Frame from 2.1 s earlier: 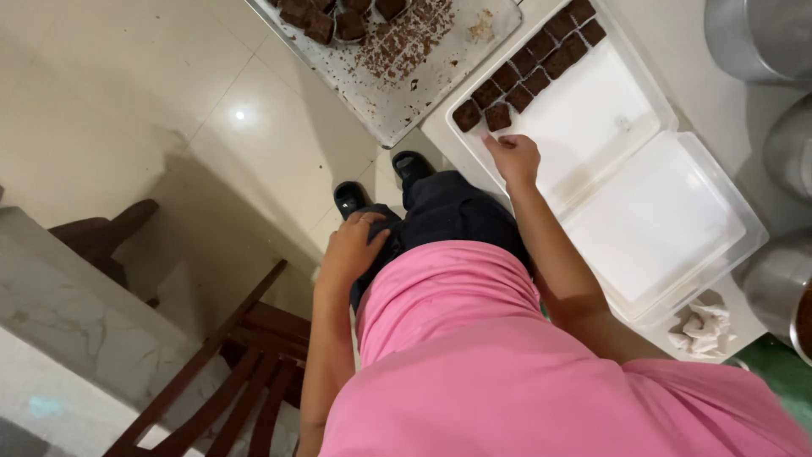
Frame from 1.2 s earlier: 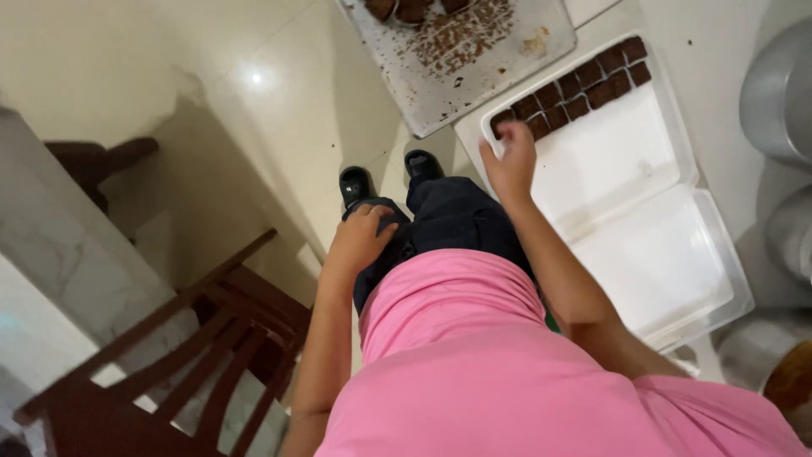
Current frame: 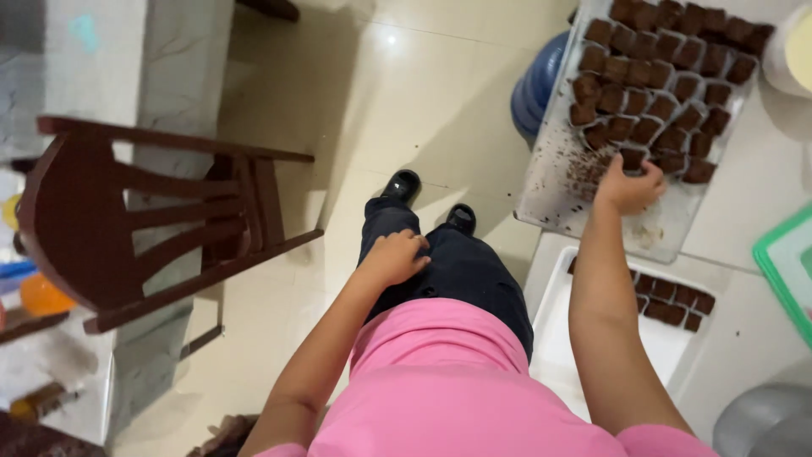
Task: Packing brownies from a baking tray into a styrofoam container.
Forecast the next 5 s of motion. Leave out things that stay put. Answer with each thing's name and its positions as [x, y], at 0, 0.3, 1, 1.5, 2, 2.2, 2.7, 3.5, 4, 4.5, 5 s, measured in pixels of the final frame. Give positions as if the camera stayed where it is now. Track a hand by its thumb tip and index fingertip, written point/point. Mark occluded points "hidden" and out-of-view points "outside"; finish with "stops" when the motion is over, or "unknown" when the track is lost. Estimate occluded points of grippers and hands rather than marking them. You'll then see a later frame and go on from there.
brownie square in paper liner: [631, 157] [632, 161] [613, 365] [591, 320] [585, 307] [585, 301] [589, 268] stops
brownie square in paper liner: [698, 170] hidden hidden hidden hidden hidden hidden [737, 142] [747, 292] [720, 347] [728, 323]
left hand: [426, 262]/[424, 248] [432, 268]/[429, 257] [466, 292]/[464, 279] [479, 299]/[483, 287] [575, 293]/[602, 278] [572, 290]/[602, 275] [505, 240]/[523, 227] [457, 212]/[465, 202] [502, 213]/[514, 206] [523, 244]/[535, 241] [523, 256]/[533, 253]
right hand: [620, 155]/[644, 166] [615, 152]/[651, 159] [573, 338]/[610, 351] [571, 311]/[601, 320] [590, 323]/[600, 327] [592, 324]/[605, 328] [631, 314]/[652, 318] [701, 151]/[741, 150] [704, 279]/[728, 287] [678, 337]/[707, 355] [691, 345]/[704, 352]

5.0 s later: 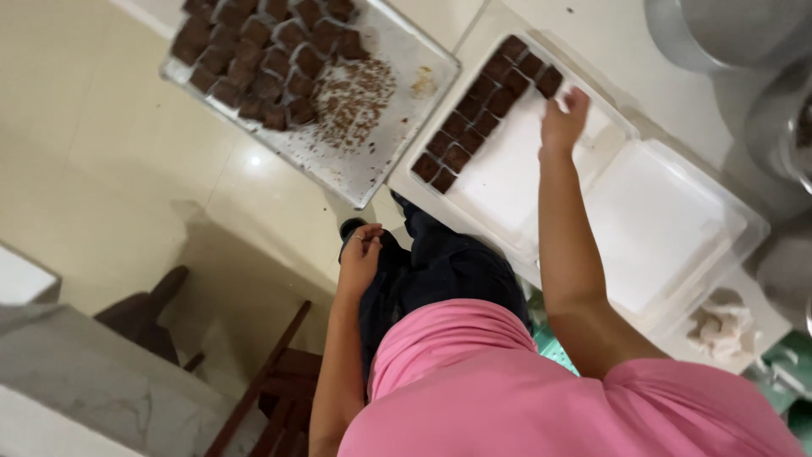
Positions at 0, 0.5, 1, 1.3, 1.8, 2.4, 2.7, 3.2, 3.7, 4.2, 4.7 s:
brownie square in paper liner: [351, 44] [351, 44] [337, 34] [392, 111] [488, 107] [526, 101] stops
brownie square in paper liner: [339, 8] [339, 8] [339, 8] [339, 8] [339, 8] [339, 8] [339, 8] outside [438, 92] [499, 139] [513, 129]
left hand: [374, 238]/[378, 226] [349, 252]/[349, 240] [320, 262]/[321, 251] [314, 250]/[316, 240] [334, 232]/[338, 222] [325, 235]/[327, 225] [310, 255]/[312, 244] [301, 273]/[303, 264] [316, 257]/[317, 245] [339, 251]/[342, 241] [353, 264]/[355, 254]
right hand: [547, 103]/[564, 90] [366, 64]/[372, 19] [333, 50]/[342, 23] [381, 125]/[395, 102] [478, 121]/[500, 104] [439, 98]/[458, 75] [346, 17]/outside outside [429, 103]/[446, 85] [482, 148]/[509, 149] [497, 139]/[520, 139]

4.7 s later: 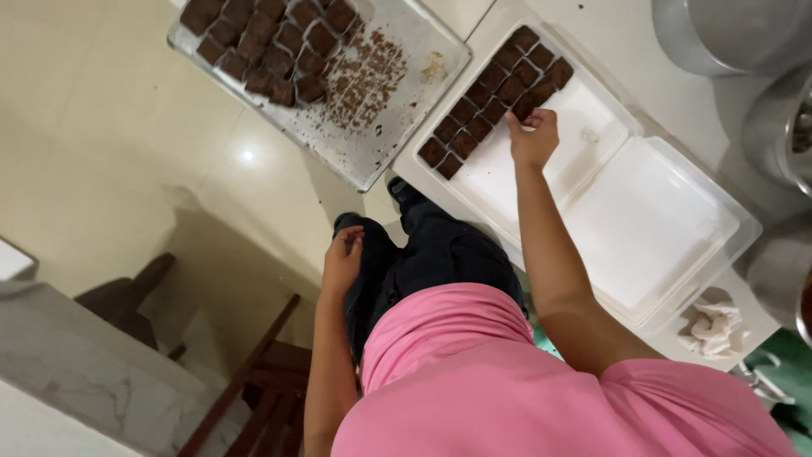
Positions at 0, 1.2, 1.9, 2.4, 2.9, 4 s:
brownie square in paper liner: [523, 107] [506, 106] stops
brownie square in paper liner: [339, 15] [339, 15] [339, 15] outside outside [493, 134]
left hand: [357, 240]/[359, 230] [341, 256]/[341, 247] [316, 279]/[316, 270] [310, 268]/[310, 263] [310, 257]/[312, 250] [350, 238]/[351, 229]
right hand: [509, 113]/[532, 114] [433, 52]/[444, 20] [307, 17]/outside [312, 6]/outside [320, 13]/outside [483, 149]/[508, 127]

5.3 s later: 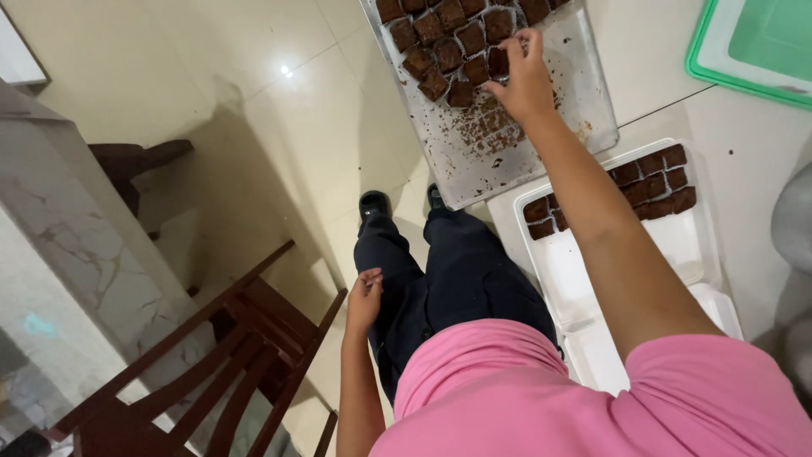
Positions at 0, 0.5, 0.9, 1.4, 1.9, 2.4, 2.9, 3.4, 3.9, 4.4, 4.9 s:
brownie square in paper liner: [499, 61] [530, 67] [523, 67] [531, 172] [574, 240] [579, 223] [558, 222] stops
brownie square in paper liner: [476, 71] [476, 71] [476, 71] [476, 71] [476, 71] [476, 71] [476, 71] [476, 71] [476, 71] [422, 54] [478, 74]
left hand: [378, 278]/[378, 272] [377, 270]/[378, 263] [377, 269]/[379, 262] [383, 265]/[384, 257] [416, 260]/[417, 252] [419, 265]/[420, 258] [383, 259]/[384, 253] [344, 273]/[348, 267] [335, 263]/[340, 254] [331, 271]/[337, 263] [341, 258]/[346, 251]
right hand: [486, 85]/[503, 48] [520, 93]/[549, 55] [509, 84]/[539, 52] [526, 193]/[554, 174] [575, 260]/[605, 250] [580, 241]/[604, 238] [506, 195]/[531, 177] [407, 80]/[450, 74] [443, 61]/[456, 40] [427, 68]/[428, 36] [470, 94]/[487, 64]

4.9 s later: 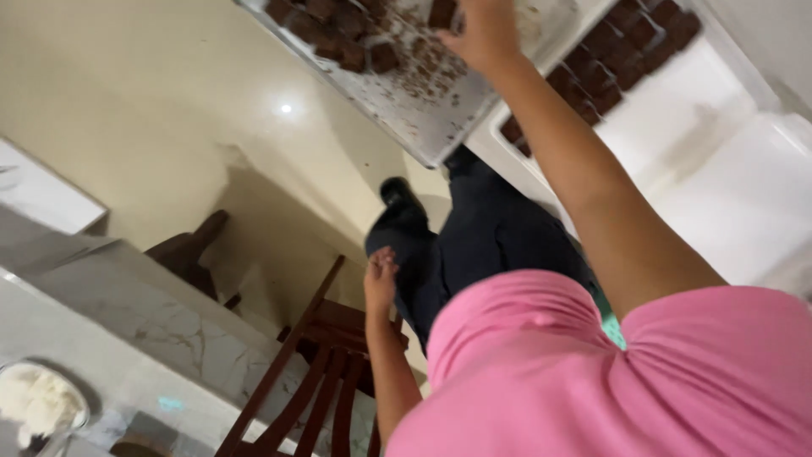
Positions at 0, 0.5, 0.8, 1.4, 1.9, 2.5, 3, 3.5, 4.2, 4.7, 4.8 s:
brownie square in paper liner: [443, 13] [561, 181] [564, 159] [590, 152] [590, 155] hidden hidden hidden hidden [585, 173] [585, 173]
brownie square in paper liner: [383, 57] [383, 57] [383, 57] [383, 57] [383, 57] [383, 57] [404, 74] [438, 120] [491, 182] [573, 220] [591, 218]
left hand: [387, 258]/[389, 250] [428, 220]/[427, 211] [433, 241]/[434, 231] [588, 187]/[576, 136] [559, 179]/[549, 123] [511, 192]/[469, 166] [389, 250]/[372, 239] [399, 166]/[410, 151] [453, 191]/[505, 185] [497, 216]/[509, 197] [483, 215]/[497, 197]
right hand: [442, 39]/outside [560, 202]/[590, 190] [564, 184]/[592, 174] [591, 178]/[612, 168] [591, 178]/[612, 168] [536, 180]/[560, 150] [396, 102]/[392, 70] [431, 158]/[424, 131] [493, 241]/[499, 192] [573, 262]/[599, 244] [589, 254]/[615, 238]

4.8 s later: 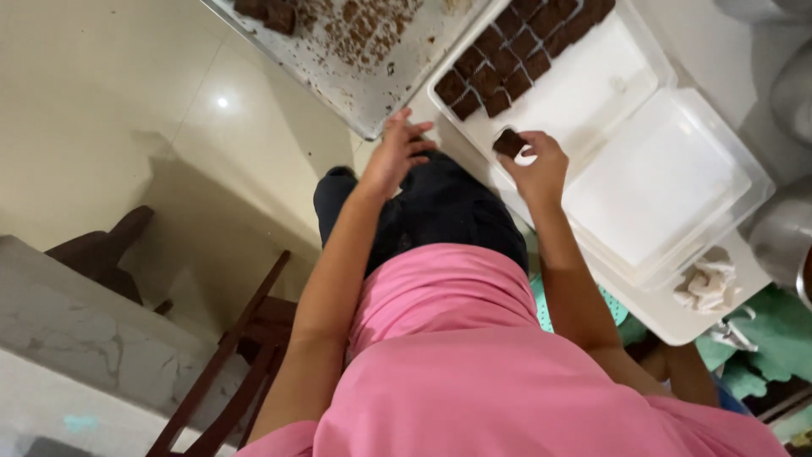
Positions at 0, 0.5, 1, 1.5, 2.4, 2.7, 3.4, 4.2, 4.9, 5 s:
brownie square in paper liner: [509, 143] [503, 133] [510, 124] [514, 118] [508, 110] [509, 112] [522, 93] [494, 120] hidden hidden
left hand: [393, 117]/[411, 109] [412, 116]/[423, 110] [496, 103]/[516, 73] [509, 93]/[506, 92] [487, 69]/[486, 34] [492, 75]/[491, 40] [512, 134]/[498, 46] [476, 103]/[433, 58] [255, 199]/[224, 194] [248, 214]/[221, 212]
right hand: [498, 156]/[519, 137] [505, 139]/[508, 122] [508, 133]/[508, 119] [505, 135]/[509, 120] [513, 124]/[514, 114] [512, 123]/[515, 105] [523, 121]/[516, 108] [607, 18]/[596, 22] [214, 59]/[223, 2] [210, 54]/[222, 9]

